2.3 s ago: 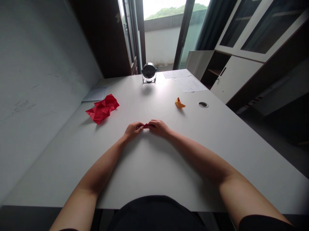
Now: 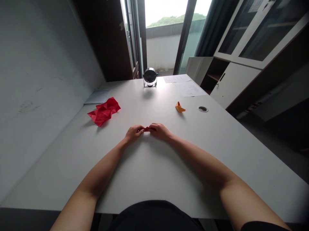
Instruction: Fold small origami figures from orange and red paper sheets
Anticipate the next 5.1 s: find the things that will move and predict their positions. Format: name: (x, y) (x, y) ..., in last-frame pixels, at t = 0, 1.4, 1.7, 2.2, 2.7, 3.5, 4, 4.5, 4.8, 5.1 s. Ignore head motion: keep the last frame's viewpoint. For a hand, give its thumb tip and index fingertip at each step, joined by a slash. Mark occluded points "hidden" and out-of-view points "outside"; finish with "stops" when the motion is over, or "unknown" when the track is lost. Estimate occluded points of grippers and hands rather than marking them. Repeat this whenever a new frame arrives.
small folded red origami figure: (147, 130) (173, 111) (175, 112) stops
creased red paper sheet: (99, 116) (99, 116) (99, 116) (99, 115) (98, 115) (136, 117) (142, 123) stops
left hand: (144, 130)/(145, 130) (133, 123)/(134, 125) (114, 120)/(114, 119) (113, 120)/(113, 119) (107, 122)/(102, 116) (138, 124)/(138, 127) (134, 124)/(136, 120) (138, 122)/(138, 118) stops
right hand: (150, 130)/(149, 131) (178, 113)/(179, 114) (179, 112)/(182, 112) (158, 122)/(161, 124) (155, 122)/(158, 125) (157, 121)/(160, 124) (159, 119)/(159, 122) (157, 117)/(156, 117) (153, 119)/(151, 121) (153, 123)/(152, 126)

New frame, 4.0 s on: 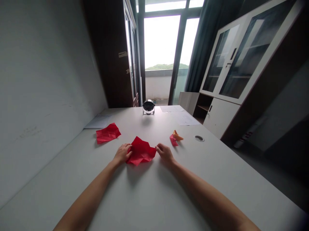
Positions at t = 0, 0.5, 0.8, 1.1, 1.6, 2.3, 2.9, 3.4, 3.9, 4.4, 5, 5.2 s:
left hand: (132, 152)/(133, 147) (136, 149)/(136, 145) (137, 151)/(136, 146) (135, 150)/(135, 146) (134, 150)/(135, 148) (140, 156)/(139, 144) (137, 152)/(138, 147) (135, 147)/(135, 144) (132, 144)/(132, 144) (135, 147)/(135, 147) stops
right hand: (157, 147)/(158, 151) (156, 145)/(154, 144) (151, 147)/(150, 149) (151, 151)/(151, 154) (150, 153)/(151, 155) (151, 156)/(149, 146) (154, 151)/(154, 150) (155, 147)/(154, 147) (156, 147)/(155, 147) (156, 145)/(155, 146) stops

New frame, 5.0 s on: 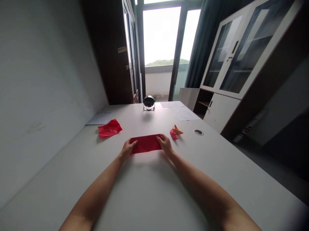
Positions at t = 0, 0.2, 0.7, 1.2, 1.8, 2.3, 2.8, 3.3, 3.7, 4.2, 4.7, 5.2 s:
left hand: (137, 141)/(138, 140) (136, 140)/(137, 139) (135, 138)/(136, 138) (140, 142)/(140, 141) (138, 140)/(139, 143) (145, 146)/(145, 144) (144, 146)/(145, 144) (146, 148)/(148, 143) (145, 149)/(148, 143) (143, 145)/(144, 140) (142, 145)/(141, 136) (142, 142)/(143, 141)
right hand: (158, 137)/(157, 139) (156, 137)/(156, 139) (155, 139)/(154, 138) (156, 140)/(154, 138) (156, 140)/(154, 139) (156, 139)/(154, 139) (157, 137)/(156, 138) (158, 137)/(160, 136) (156, 139)/(158, 136) (152, 142)/(150, 140) (150, 145)/(148, 144) (150, 145)/(147, 145)

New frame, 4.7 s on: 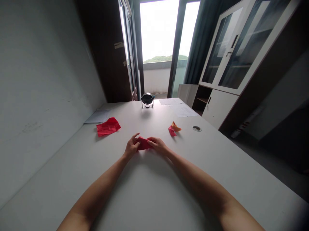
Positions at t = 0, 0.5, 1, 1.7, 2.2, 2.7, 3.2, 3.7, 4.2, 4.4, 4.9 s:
creased red paper sheet: (143, 144) (142, 145) (142, 149) (141, 147) (142, 148) (143, 150) (143, 151) (142, 149) (139, 145) stops
left hand: (141, 142)/(139, 134) (140, 139)/(141, 138) (141, 142)/(141, 139) (139, 139)/(139, 140) (142, 141)/(142, 144) (142, 142)/(142, 147) (143, 143)/(141, 149) (141, 142)/(140, 147) (136, 138)/(136, 143) (135, 138)/(136, 141) (137, 138)/(137, 139)
right hand: (149, 142)/(147, 141) (148, 142)/(146, 143) (148, 142)/(146, 141) (149, 142)/(149, 143) (149, 143)/(148, 146) (148, 144)/(148, 147) (148, 145)/(147, 147) (148, 144)/(149, 148) (150, 140)/(149, 142) (149, 142)/(147, 140) (147, 146)/(145, 139)

